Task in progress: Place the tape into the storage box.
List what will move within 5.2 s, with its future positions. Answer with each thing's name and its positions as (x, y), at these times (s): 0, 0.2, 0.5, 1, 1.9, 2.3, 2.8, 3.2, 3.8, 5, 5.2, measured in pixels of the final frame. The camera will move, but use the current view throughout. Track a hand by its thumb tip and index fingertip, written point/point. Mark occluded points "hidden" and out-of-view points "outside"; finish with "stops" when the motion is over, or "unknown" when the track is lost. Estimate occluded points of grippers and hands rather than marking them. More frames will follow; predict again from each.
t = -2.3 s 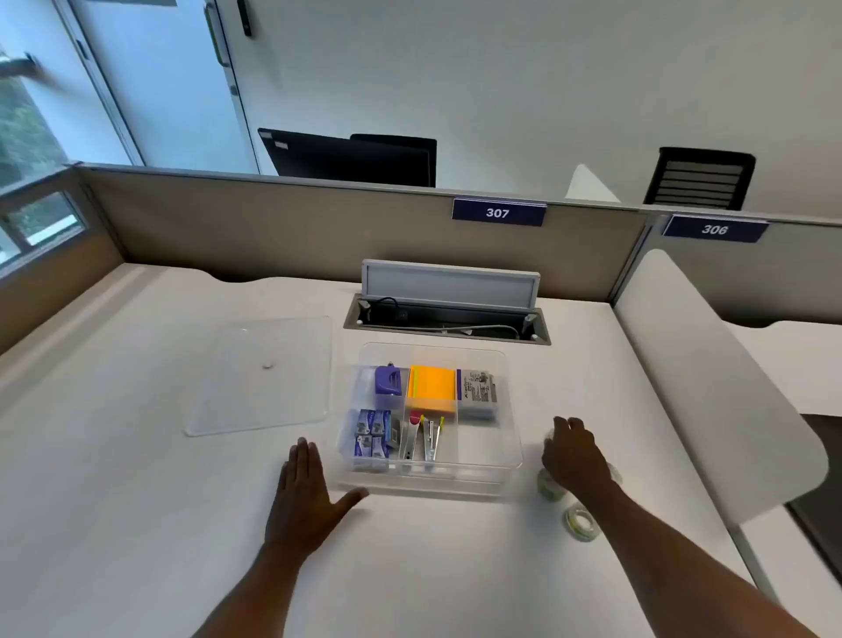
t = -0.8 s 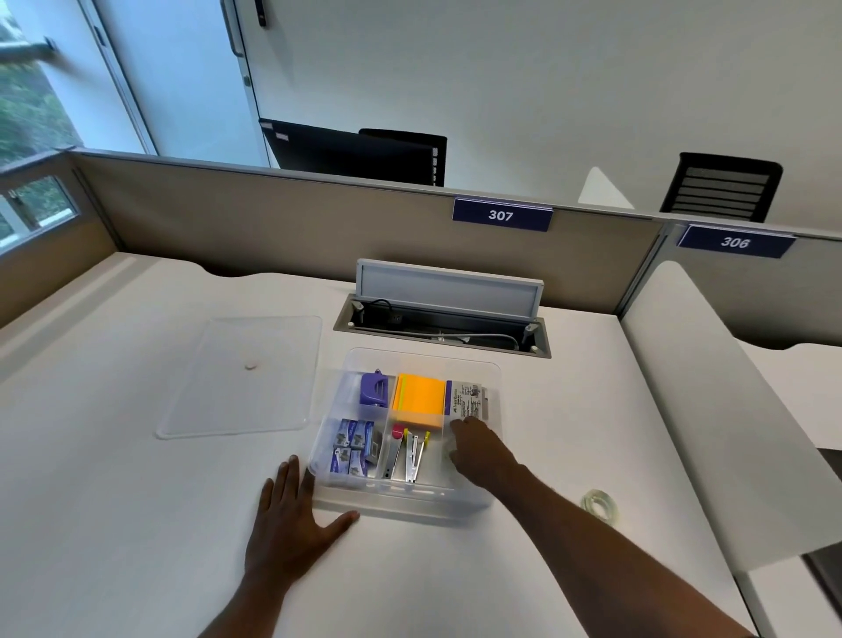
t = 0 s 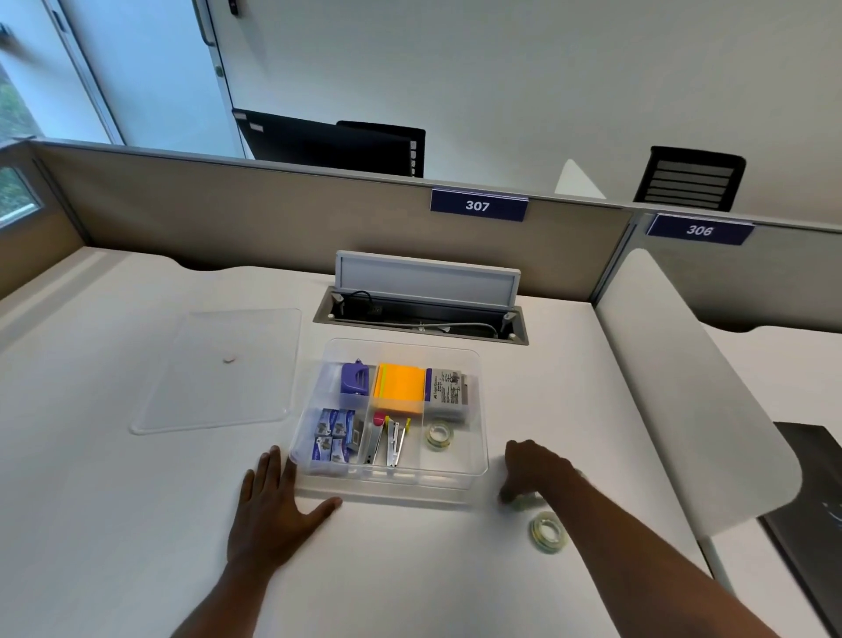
clear tape roll: (524, 499) (506, 491) (479, 479) (434, 460) stops
clear tape roll: (577, 480) (577, 480) (577, 480) (577, 480) (480, 406) (456, 434) (456, 434) (456, 434) (456, 434) hidden hidden
clear tape roll: (547, 531) (547, 531) (547, 531) (547, 531) (547, 531) (547, 531) (553, 532) (492, 411) (456, 463) stops
right hand: (502, 500)/(513, 464) (515, 466)/(514, 452) (476, 415)/(478, 394) (473, 411)/(464, 396) (478, 416)/(475, 399) (498, 414)/(499, 399) (532, 528)/(543, 513) (488, 422)/(492, 407) (461, 410)/(461, 404) (450, 429)/(454, 422) (447, 427)/(451, 420)

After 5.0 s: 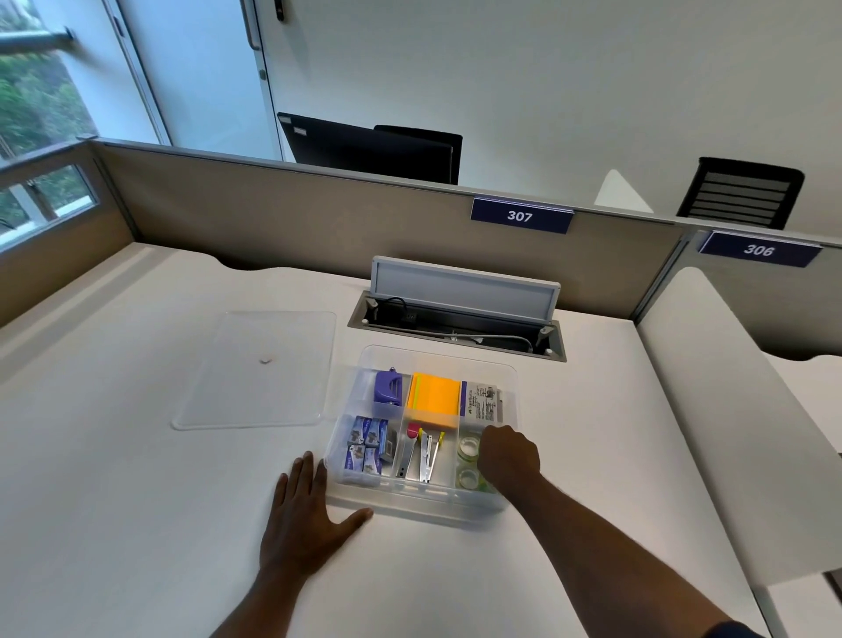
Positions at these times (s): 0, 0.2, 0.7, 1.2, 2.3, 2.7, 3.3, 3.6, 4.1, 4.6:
clear tape roll: (488, 483) (488, 483) (488, 483) (488, 483) (488, 483) (483, 480) (475, 476) stops
right hand: (486, 448)/(490, 440) (483, 444)/(487, 438) (467, 447)/(473, 439) (469, 449)/(478, 441) (479, 451)/(486, 438) (485, 481)/(487, 461) (461, 481)/(474, 456) (475, 473)/(479, 458) (479, 475)/(483, 458) (472, 420)/(480, 413)

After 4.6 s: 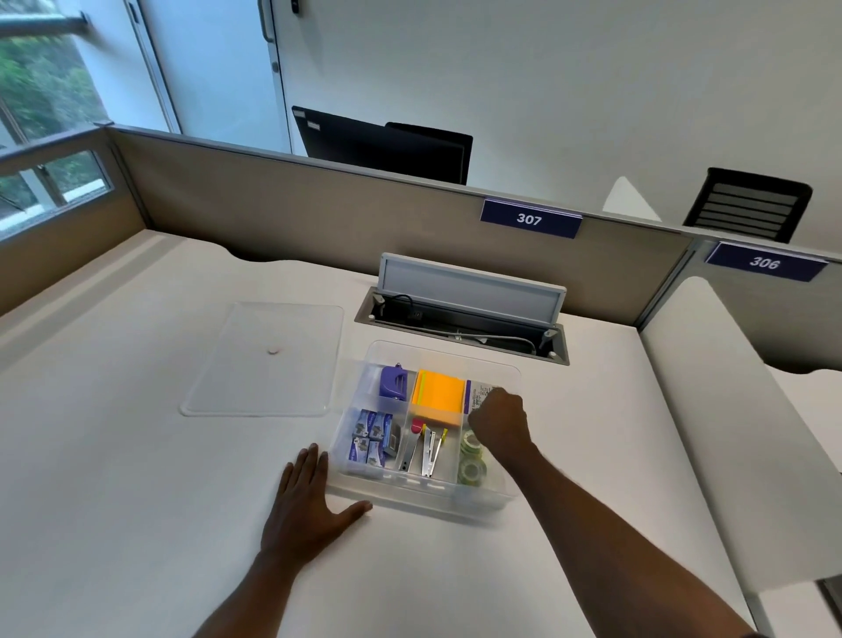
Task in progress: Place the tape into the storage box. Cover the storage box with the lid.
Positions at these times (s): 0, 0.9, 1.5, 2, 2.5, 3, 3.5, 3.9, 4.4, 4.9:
clear plastic lid: (270, 358) (270, 358) (259, 358) (316, 266) (428, 249) (444, 352) (440, 384) (440, 393) (436, 407) (436, 410)
left hand: (366, 503)/(323, 449) (206, 390)/(195, 385) (196, 385)/(182, 393) (238, 315)/(237, 311) (334, 255)/(339, 252) (358, 334)/(380, 314) (360, 385)/(352, 369) (359, 399)/(352, 385) (353, 418)/(346, 399) (351, 429)/(341, 398)
right hand: (475, 417)/(483, 411) (319, 375)/(327, 377) (303, 384)/(298, 382) (374, 344)/(364, 326) (491, 309)/(464, 323) (525, 380)/(521, 372) (519, 407)/(529, 397) (523, 417)/(529, 405) (520, 435)/(529, 423) (519, 446)/(527, 425)

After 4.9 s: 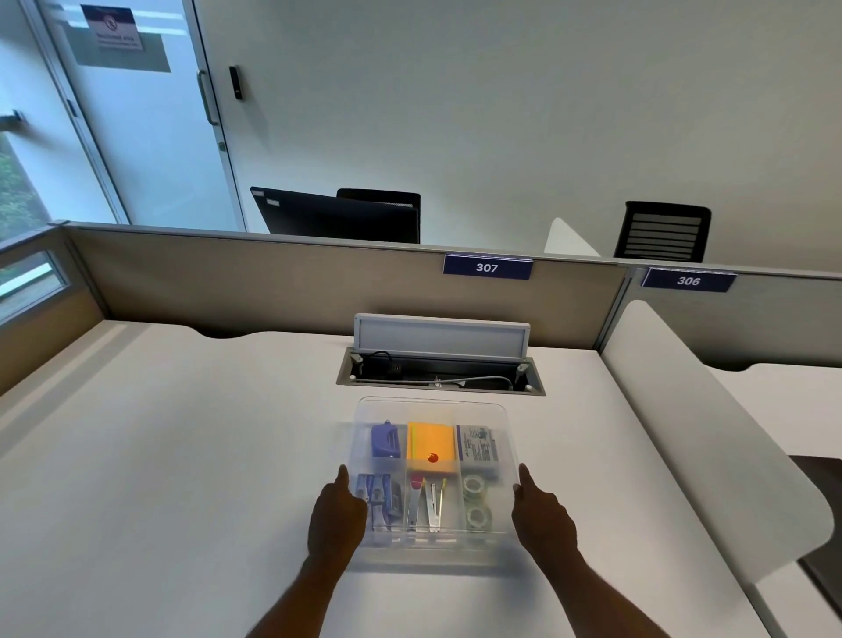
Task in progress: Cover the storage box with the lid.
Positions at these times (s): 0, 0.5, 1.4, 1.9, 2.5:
left hand: (354, 496)/(339, 466) (347, 504)/(342, 472) (357, 411)/(345, 416) (368, 398)/(360, 396) (361, 395)/(360, 414)
right hand: (519, 484)/(522, 462) (520, 486)/(525, 462) (509, 440)/(519, 445) (498, 404)/(496, 400) (500, 404)/(492, 407)

